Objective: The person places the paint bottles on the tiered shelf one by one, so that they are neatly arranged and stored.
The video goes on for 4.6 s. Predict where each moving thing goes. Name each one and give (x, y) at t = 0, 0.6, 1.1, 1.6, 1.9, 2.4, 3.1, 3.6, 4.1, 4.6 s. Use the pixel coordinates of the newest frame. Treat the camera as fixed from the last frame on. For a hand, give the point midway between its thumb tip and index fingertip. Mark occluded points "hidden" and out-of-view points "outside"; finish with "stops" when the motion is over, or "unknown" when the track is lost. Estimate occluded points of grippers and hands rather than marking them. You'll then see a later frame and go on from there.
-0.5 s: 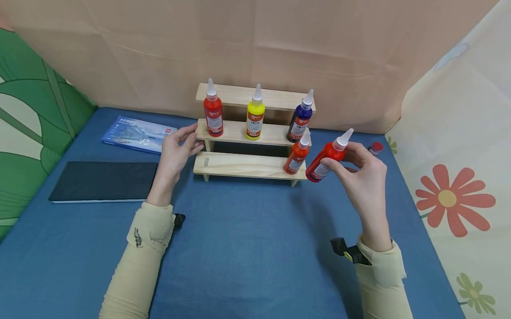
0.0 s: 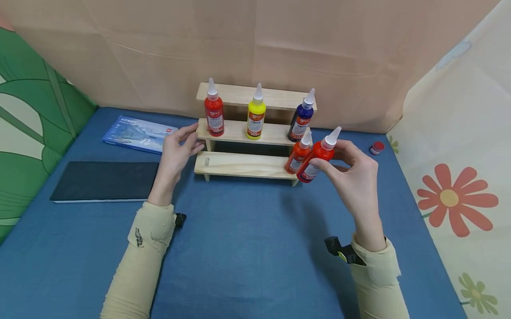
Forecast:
red paint bottle with white nozzle: (318, 158) (306, 153) (295, 151) (282, 146) (273, 142) (263, 141) (256, 146) (255, 148) stops
right hand: (316, 149) (306, 144) (293, 142) (280, 137) (270, 135) (259, 133) (250, 138) (249, 142) stops

